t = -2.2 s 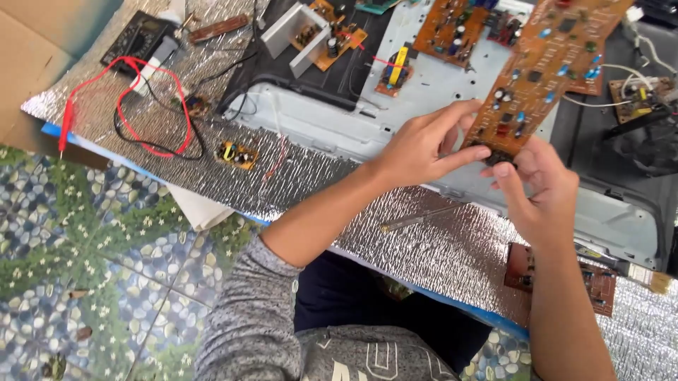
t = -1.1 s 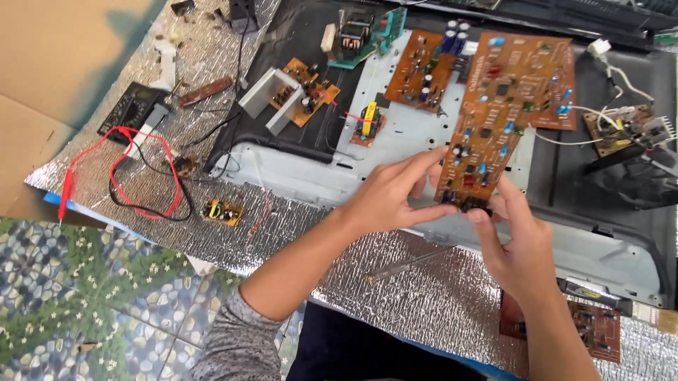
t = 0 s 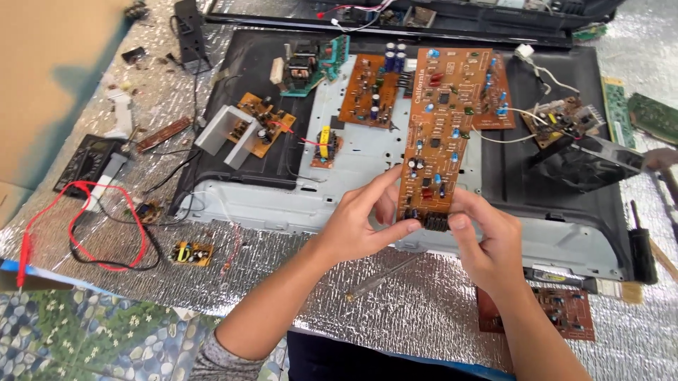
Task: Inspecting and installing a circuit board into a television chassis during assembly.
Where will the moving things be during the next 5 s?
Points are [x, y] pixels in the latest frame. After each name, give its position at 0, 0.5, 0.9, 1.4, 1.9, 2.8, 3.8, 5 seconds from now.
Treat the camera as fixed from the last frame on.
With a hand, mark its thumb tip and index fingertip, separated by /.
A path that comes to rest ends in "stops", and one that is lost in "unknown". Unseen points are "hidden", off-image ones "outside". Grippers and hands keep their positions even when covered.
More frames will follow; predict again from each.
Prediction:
long brown and green California circuit board: [439, 132] [476, 150] [506, 187] [549, 194] [548, 194] [493, 213] [476, 191] [474, 191]
left hand: [415, 223]/[405, 165] [424, 230]/[432, 174] [417, 222]/[445, 206] [399, 222]/[435, 211] [399, 224]/[434, 219] [434, 246]/[416, 167] [422, 237]/[408, 172] [423, 225]/[409, 170]
right hand: [459, 214]/[442, 194] [472, 209]/[457, 176] [488, 235]/[458, 184] [520, 215]/[501, 184] [517, 217]/[500, 186] [427, 233]/[446, 176] [473, 211]/[459, 252] [469, 212]/[463, 220]

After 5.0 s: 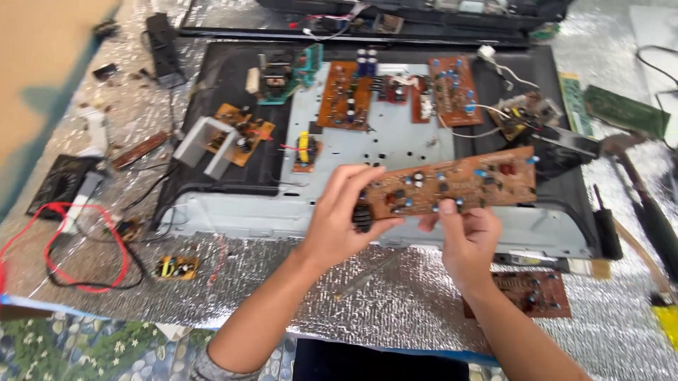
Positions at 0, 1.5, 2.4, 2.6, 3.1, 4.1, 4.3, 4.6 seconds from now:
long brown and green California circuit board: [447, 185] [448, 188] [453, 197] [454, 197] [457, 197] [456, 201] stops
left hand: [401, 221]/[384, 169] [399, 212]/[382, 164] [401, 215]/[386, 168] [402, 215]/[387, 167] [402, 216]/[387, 169] [393, 215]/[390, 185] stops
right hand: [445, 205]/[440, 213] [471, 218]/[445, 233] [469, 223]/[442, 229] [471, 225]/[443, 230] [475, 224]/[442, 227] [489, 211]/[476, 206] [482, 208]/[485, 198] [484, 225]/[485, 211]

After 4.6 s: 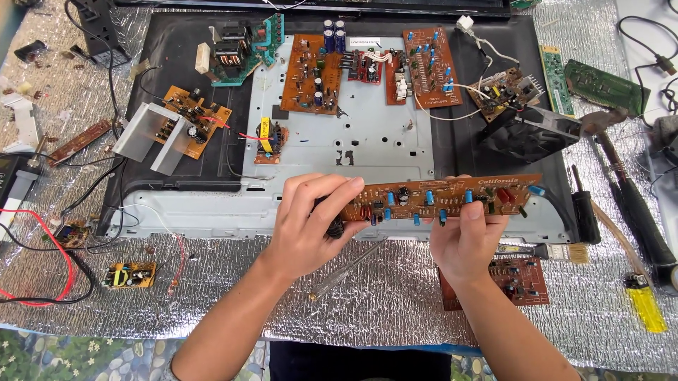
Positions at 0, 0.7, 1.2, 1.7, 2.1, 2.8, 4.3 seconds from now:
long brown and green California circuit board: [438, 197] [437, 196] [432, 195] [420, 183] [422, 184] [421, 189] [388, 232]
left hand: [370, 217]/[362, 183] [372, 219]/[361, 182] [373, 216]/[361, 176] [360, 201]/[353, 167] [359, 205]/[350, 169] [357, 206]/[350, 171] [349, 181]/[325, 202]
right hand: [465, 216]/[466, 200] [477, 218]/[478, 199] [494, 204]/[487, 172] [524, 182]/[501, 168] [521, 184]/[499, 160] [520, 193]/[494, 173] [459, 284]/[452, 271]

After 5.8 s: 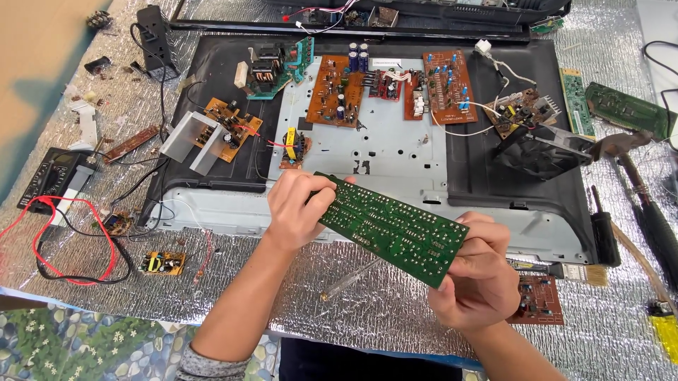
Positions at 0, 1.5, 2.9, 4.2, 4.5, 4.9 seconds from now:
long brown and green California circuit board: [387, 225] [391, 225] [390, 239] stops
left hand: [350, 183]/[332, 193] [355, 183]/[335, 194] [368, 195]/[345, 201] [352, 190]/[352, 205] [353, 190]/[352, 205] [358, 193]/[354, 206]
right hand: [441, 273]/[444, 267] [446, 266]/[451, 262] [440, 296]/[434, 258] [424, 294]/[424, 257] [429, 293]/[424, 255] [421, 306]/[426, 263]

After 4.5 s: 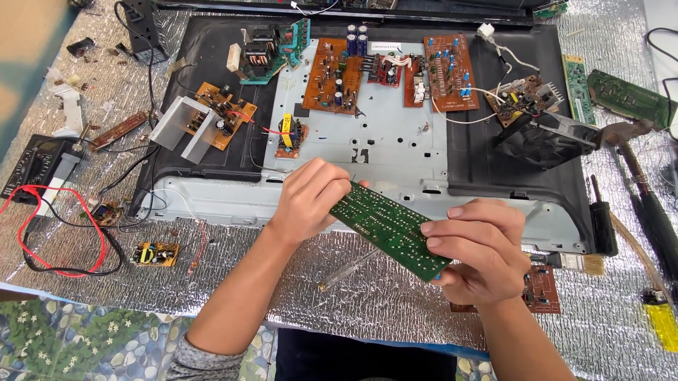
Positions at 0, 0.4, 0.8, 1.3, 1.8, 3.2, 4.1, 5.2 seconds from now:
right hand: [431, 284]/[426, 245] [423, 297]/[427, 253] [417, 292]/[430, 255] [428, 278]/[436, 245] [435, 274]/[434, 241] [449, 278]/[465, 212] [442, 282]/[451, 220] [448, 292]/[453, 236]

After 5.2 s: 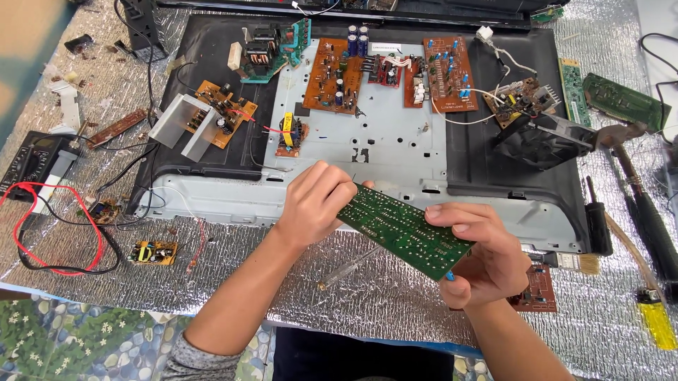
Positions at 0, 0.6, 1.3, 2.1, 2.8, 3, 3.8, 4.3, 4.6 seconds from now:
long brown and green California circuit board: [399, 228] [398, 226] [401, 228] [399, 231] [400, 234] [399, 235] [408, 213] [408, 206] [407, 203]
right hand: [449, 289]/[454, 233] [437, 277]/[451, 232] [420, 281]/[453, 240] [418, 279]/[452, 243] [415, 283]/[451, 246] [444, 284]/[450, 249] [469, 240]/[478, 227] [472, 236]/[481, 226] [473, 226]/[482, 218]

